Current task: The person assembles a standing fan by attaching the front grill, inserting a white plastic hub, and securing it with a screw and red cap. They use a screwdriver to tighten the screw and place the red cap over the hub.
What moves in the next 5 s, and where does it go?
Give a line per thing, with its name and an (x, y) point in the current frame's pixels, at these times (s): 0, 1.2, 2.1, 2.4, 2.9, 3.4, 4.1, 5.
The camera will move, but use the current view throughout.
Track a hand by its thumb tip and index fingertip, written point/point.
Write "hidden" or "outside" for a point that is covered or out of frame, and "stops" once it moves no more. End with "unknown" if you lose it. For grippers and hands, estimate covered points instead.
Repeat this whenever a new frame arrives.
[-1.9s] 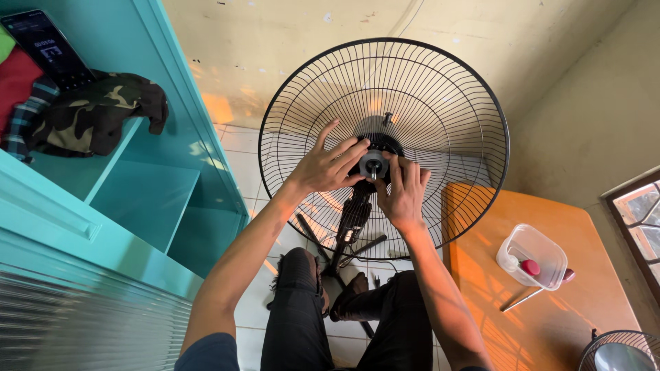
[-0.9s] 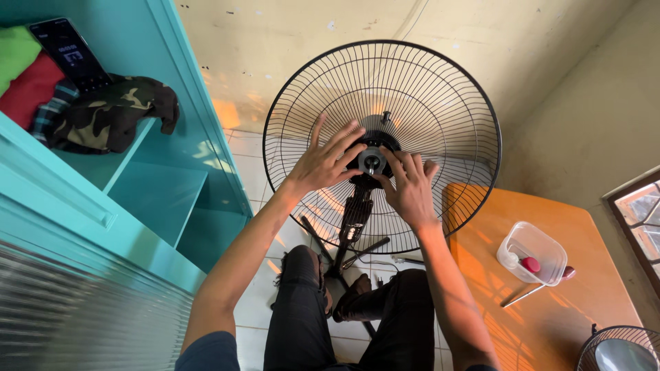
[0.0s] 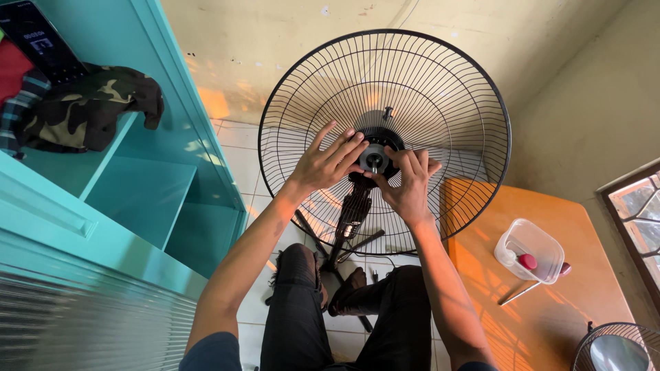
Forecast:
left hand: (363, 172)/(367, 144) (362, 174)/(367, 144) (364, 169)/(368, 143) (364, 171)/(363, 142) (298, 173)/(271, 156) (358, 192)/(341, 162) (374, 173)/(381, 161) (367, 173)/(371, 146)
right hand: (368, 175)/(385, 150) (379, 174)/(386, 147) (377, 178)/(389, 151) (368, 180)/(392, 150) (467, 203)/(500, 199) (475, 191)/(499, 180) (473, 189)/(485, 182) (375, 177)/(384, 152)

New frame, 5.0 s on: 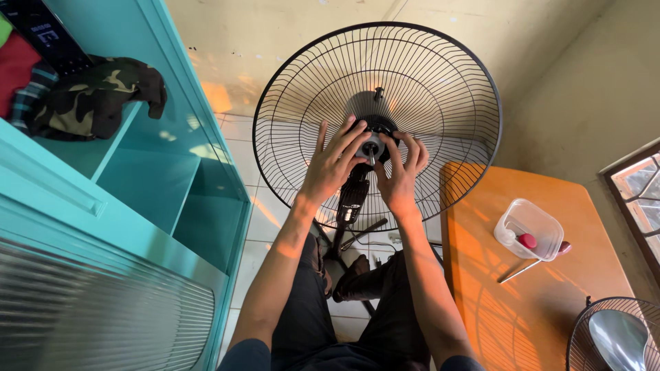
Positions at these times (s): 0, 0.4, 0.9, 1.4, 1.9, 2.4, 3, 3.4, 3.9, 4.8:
gray-white plastic hub nut: (371, 145) (373, 146) (374, 145) (375, 146) (374, 145) (372, 150) (373, 161) (373, 191) stops
black standing fan with rear grill: (374, 129) (379, 130) (379, 128) (378, 128) (377, 129) (374, 133) (375, 146) (375, 175) stops
left hand: (366, 161)/(369, 133) (368, 162)/(372, 135) (363, 157)/(372, 133) (362, 158)/(370, 134) (362, 154)/(369, 133) (361, 163)/(363, 140) (367, 184)/(361, 157) (359, 196)/(356, 171) (373, 214)/(370, 209) (511, 256)/(524, 255)
right hand: (375, 164)/(382, 138) (380, 163)/(387, 141) (382, 162)/(386, 138) (381, 162)/(389, 137) (380, 163)/(388, 139) (374, 168)/(385, 143) (370, 187)/(389, 155) (370, 202)/(379, 170) (366, 226)/(376, 189) (546, 283)/(548, 273)

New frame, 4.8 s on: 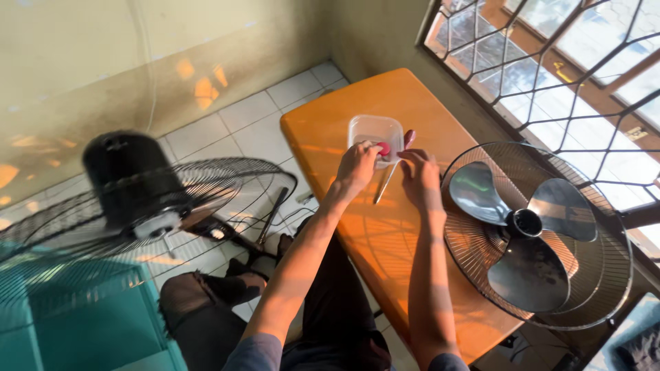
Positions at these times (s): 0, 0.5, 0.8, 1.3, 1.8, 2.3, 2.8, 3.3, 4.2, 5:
small metal pin: hidden hidden hidden hidden (329, 182) (222, 195) (186, 202) stops
left hand: (372, 155)/(381, 148) (376, 147)/(376, 148) (382, 154)/(380, 155) (382, 148)/(383, 146) (322, 190)/(322, 184) (170, 230)/(172, 214) (198, 218)/(195, 202) (201, 217)/(199, 201) stops
right hand: (403, 162)/(400, 153) (395, 153)/(394, 149) (395, 153)/(393, 148) (390, 152)/(390, 148) (338, 182)/(336, 180) (231, 194)/(226, 188) (192, 199)/(188, 194) (195, 200)/(191, 196) stops

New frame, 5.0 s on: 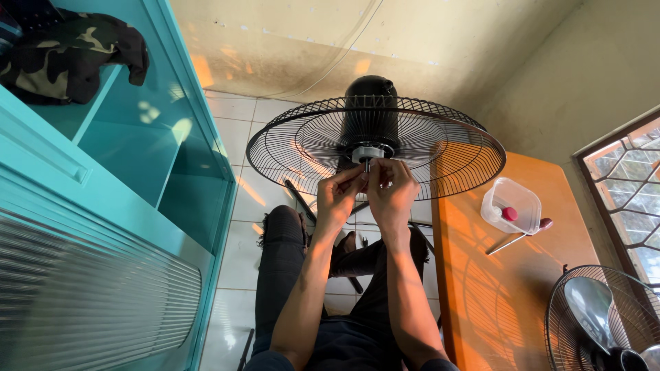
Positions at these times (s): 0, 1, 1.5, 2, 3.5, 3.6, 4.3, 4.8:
black standing fan with rear grill: (369, 140) (369, 140) (369, 140) (369, 140) (369, 140) (369, 134) (367, 110) (365, 109)
small metal pin: (369, 165) (373, 165) (371, 165) hidden hidden hidden (370, 135) (373, 131)
left hand: (364, 178)/(366, 165) (363, 179)/(366, 166) (363, 178)/(366, 166) (365, 179)/(369, 166) (364, 174)/(366, 163) (363, 171)/(366, 159) (368, 152)/(365, 136) (368, 141)/(367, 130)
right hand: (375, 163)/(376, 162) (379, 165)/(379, 162) (376, 163)/(377, 162) (375, 162)/(376, 164) (373, 161)/(374, 160) (373, 158)/(375, 157) (376, 131)/(376, 131) (379, 127)/(381, 124)

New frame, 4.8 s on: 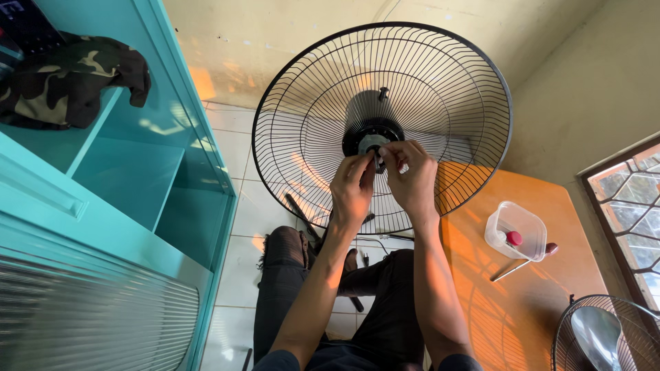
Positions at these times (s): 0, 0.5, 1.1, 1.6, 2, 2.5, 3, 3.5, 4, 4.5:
left hand: (373, 162)/(371, 151) (367, 163)/(367, 153) (368, 166)/(365, 158) (364, 175)/(363, 166) (364, 179)/(363, 169) (368, 167)/(369, 156) stops
right hand: (384, 149)/(386, 147) (385, 149)/(382, 146) (386, 158)/(377, 151) (383, 164)/(373, 158) (384, 168)/(369, 162) (393, 149)/(375, 144) (390, 152)/(377, 149) (390, 151)/(379, 152) (396, 152)/(378, 149) (397, 153)/(378, 150)

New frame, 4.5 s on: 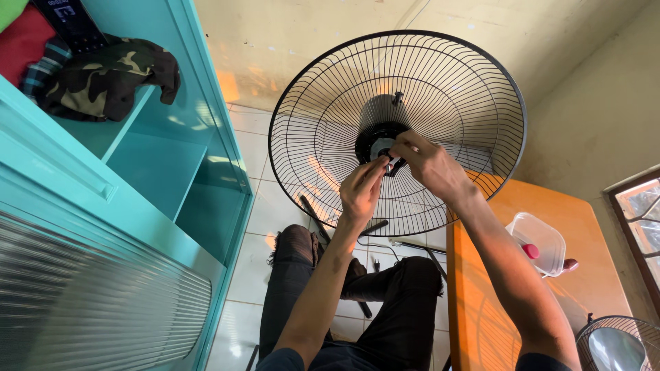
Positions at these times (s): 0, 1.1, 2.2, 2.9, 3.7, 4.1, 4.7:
small metal pin: hidden hidden hidden hidden (406, 155) (392, 159) (383, 159)
right hand: (412, 154)/(394, 151) (399, 152)/(395, 148) (399, 152)/(394, 148) (398, 153)/(393, 148) (415, 157)/(413, 151) (403, 159)/(399, 153) (398, 158)/(389, 154)

